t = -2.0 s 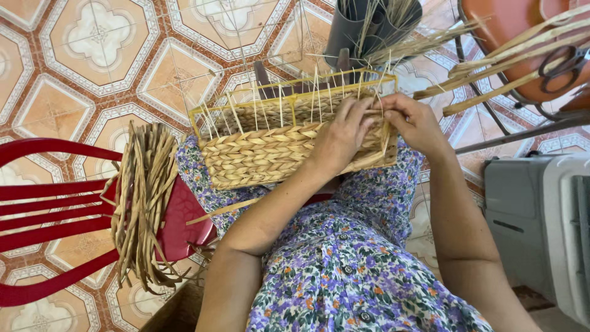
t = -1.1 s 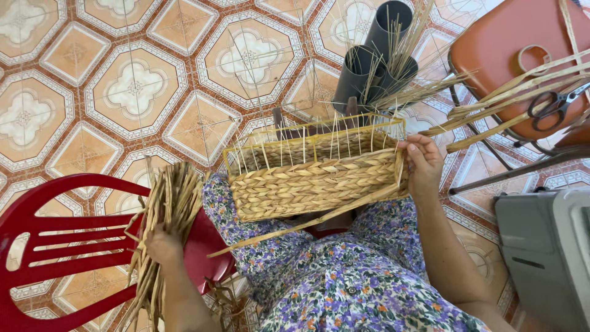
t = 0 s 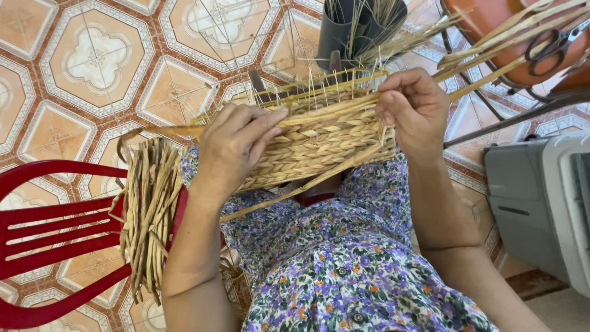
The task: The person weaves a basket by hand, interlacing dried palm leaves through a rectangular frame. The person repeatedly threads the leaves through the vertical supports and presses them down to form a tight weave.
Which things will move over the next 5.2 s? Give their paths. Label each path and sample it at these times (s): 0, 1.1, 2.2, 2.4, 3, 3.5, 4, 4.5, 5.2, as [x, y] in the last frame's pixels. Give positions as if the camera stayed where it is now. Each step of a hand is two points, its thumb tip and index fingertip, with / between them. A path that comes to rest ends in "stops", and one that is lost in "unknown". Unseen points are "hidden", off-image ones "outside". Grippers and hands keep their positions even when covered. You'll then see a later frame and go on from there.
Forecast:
rectangular woven basket with yellow wire frame: [300, 136] [300, 129] [292, 129] stops
dried palm leaf strip with dark curled tip: [277, 122] [278, 125] [274, 127] [261, 128] [259, 129] [267, 163] [248, 159] [250, 114] [337, 46]
pale dried palm leaf strip: [304, 188] [328, 168] [252, 193] [253, 158] [271, 97] [249, 96] [242, 121] [255, 127] [238, 128]
left hand: [287, 133]/[289, 108] [379, 99]/[375, 98] [366, 132]/[368, 93] [344, 128]/[347, 111] [360, 101]/[366, 103] [366, 108]/[359, 79] [351, 114]/[333, 107] [349, 109]/[347, 97] [360, 92]/[356, 95]
right hand: [385, 93]/[386, 87] [390, 94]/[393, 92] [380, 86]/[383, 85] [389, 86]/[388, 80] [369, 93]/[370, 88] [370, 89]/[366, 87] [372, 85]/[376, 82] [362, 110]/[361, 95] [367, 94]/[367, 83]

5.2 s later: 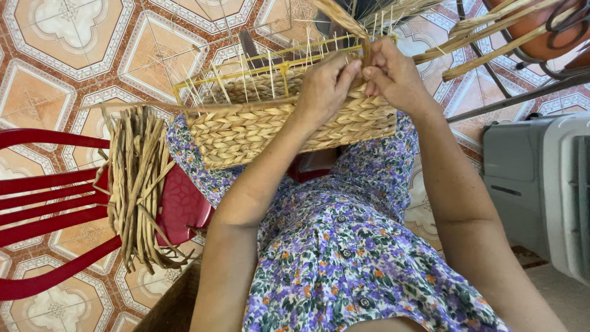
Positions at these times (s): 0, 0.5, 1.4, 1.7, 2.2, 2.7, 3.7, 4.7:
dried palm leaf strip with dark curled tip: [336, 14] [229, 135] [239, 94] [243, 98] [211, 109] [209, 108] [209, 102] outside
pale dried palm leaf strip: [226, 106] [231, 97] [247, 52] [260, 51] [223, 127] [208, 143] [192, 145] [209, 120]
left hand: [359, 68]/[355, 71] [321, 90]/[318, 83] [344, 81]/[333, 85] [349, 73]/[346, 76] [307, 95]/[297, 95] [303, 88]/[294, 86] [312, 93]/[308, 82] [321, 96]/[317, 87]
right hand: [367, 70]/[368, 57] [357, 68]/[357, 65] [348, 69]/[348, 66] [356, 70]/[353, 66] [345, 70]/[346, 67] [342, 65]/[346, 60] [331, 92]/[326, 79] [333, 77]/[337, 69]

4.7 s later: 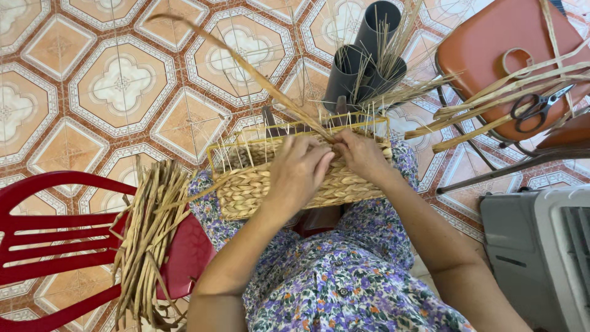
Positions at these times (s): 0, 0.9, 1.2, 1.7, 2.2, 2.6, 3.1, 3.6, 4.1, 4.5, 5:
dried palm leaf strip with dark curled tip: [254, 74] [246, 176] [238, 209] [237, 185] [245, 199] [232, 229] [312, 169] [220, 226] [230, 135] [239, 131] [227, 190]
pale dried palm leaf strip: [238, 173] [246, 226] [302, 189] [237, 205] [263, 145] [271, 183] [237, 211] [239, 203] [216, 209] [217, 202] [305, 164]
left hand: [328, 159]/[325, 152] [321, 160]/[314, 144] [308, 168]/[300, 164] [314, 163]/[313, 156] [326, 151]/[322, 155] [327, 146]/[328, 150] [300, 165]/[290, 155] [308, 175]/[313, 153] [310, 159]/[301, 151] [315, 147]/[313, 150] [294, 163]/[283, 159]
right hand: [337, 146]/[340, 140] [335, 152]/[331, 146] [333, 147]/[338, 143] [330, 154]/[329, 143] [329, 147]/[329, 146] [337, 143]/[334, 137] [327, 145]/[329, 144] [329, 140]/[334, 136] [320, 150]/[322, 146] [327, 147]/[327, 142] [319, 151]/[316, 145]

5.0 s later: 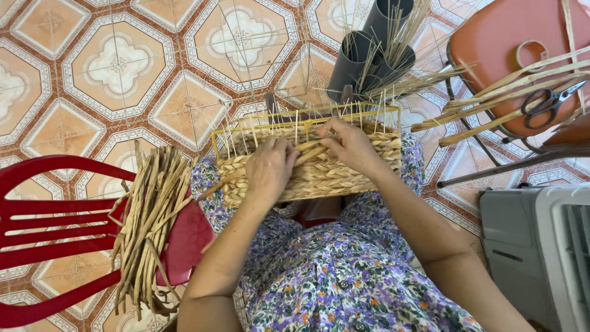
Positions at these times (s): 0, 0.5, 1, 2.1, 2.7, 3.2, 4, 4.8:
dried palm leaf strip with dark curled tip: [228, 179] [230, 201] [209, 212] [303, 176] [301, 175] [293, 187] [293, 187] [276, 201]
pale dried palm leaf strip: [309, 155] [255, 164] [191, 175] [362, 67] [356, 112] [349, 103] [271, 145] [244, 174]
left hand: [298, 153]/[287, 149] [303, 162]/[308, 144] [301, 153]/[289, 143] [302, 140]/[300, 139] [292, 143]/[291, 143] [288, 149]/[291, 147] [245, 160]/[250, 161] [285, 185]/[278, 176]
right hand: [324, 142]/[321, 136] [328, 132]/[332, 128] [313, 141]/[317, 140] [319, 150]/[317, 144] [328, 146]/[322, 134] [389, 134]/[383, 129] [396, 133]/[391, 131] [331, 142]/[327, 133]

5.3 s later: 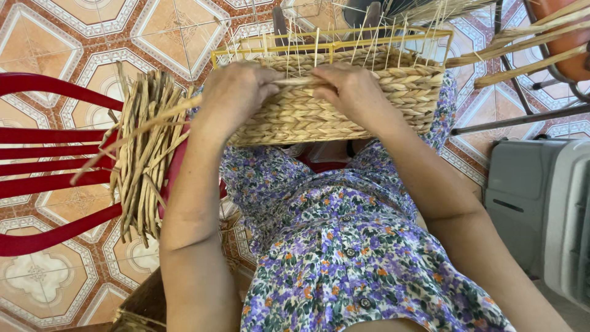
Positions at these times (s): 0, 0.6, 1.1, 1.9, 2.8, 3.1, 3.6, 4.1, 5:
dried palm leaf strip with dark curled tip: [166, 116] [299, 24] [203, 127] [142, 124] [265, 96] [169, 166] [100, 37] outside [161, 96]
pale dried palm leaf strip: [226, 125] [207, 140] [282, 118] [206, 31] [174, 86] [189, 97] [180, 89] [184, 128] [182, 113]
left hand: [278, 86]/[280, 74] [314, 69]/[314, 69] [281, 90]/[274, 75] [296, 80]/[287, 76] [262, 88]/[257, 67] [279, 95]/[289, 71] [282, 76]/[276, 73] [294, 88]/[294, 84] [264, 101]/[264, 88]
right hand: [316, 92]/[316, 71] [328, 66]/[326, 64] [318, 69]/[319, 66] [304, 69]/[305, 65] [301, 68]/[304, 66] [303, 63]/[306, 53] [294, 72]/[297, 65] [295, 71]/[290, 68] [288, 69]/[297, 67]

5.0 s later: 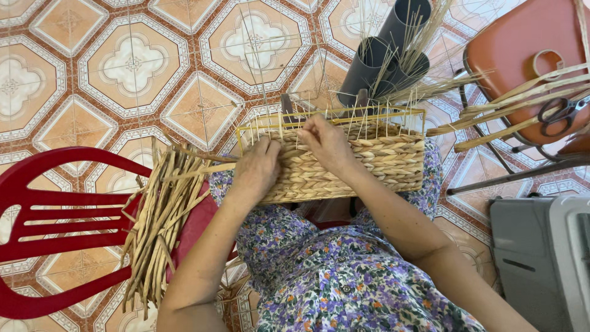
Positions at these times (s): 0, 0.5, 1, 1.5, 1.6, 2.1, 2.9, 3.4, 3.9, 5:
rectangular woven basket with yellow wire frame: [332, 157] [334, 154] [334, 155] [334, 153] [334, 154] [334, 154] [334, 157] [333, 155] [335, 155] [342, 164]
dried palm leaf strip with dark curled tip: [207, 155] [211, 149] [210, 178] [202, 192] [199, 188] [177, 162] [166, 123] [179, 169] [194, 167] [269, 181]
pale dried palm leaf strip: [207, 170] [212, 114] [217, 134] [197, 171] [194, 170] [186, 176] [192, 201] [255, 163] [263, 158] hidden
left hand: [275, 160]/[276, 150] [280, 147]/[273, 145] [290, 152]/[289, 149] [251, 154]/[247, 150] [257, 160]/[252, 146] [262, 156]/[263, 147] [275, 155]/[272, 149] [248, 158]/[238, 153] [251, 154]/[241, 151] [257, 176]/[249, 174]
right hand: [296, 136]/[303, 134] [289, 141]/[288, 135] [288, 139]/[285, 139] [284, 142]/[287, 139] [285, 141]/[287, 138] [272, 155]/[272, 144] [277, 143]/[271, 138] [272, 142]/[274, 136] [422, 136]/[425, 127] [435, 146]/[432, 139]

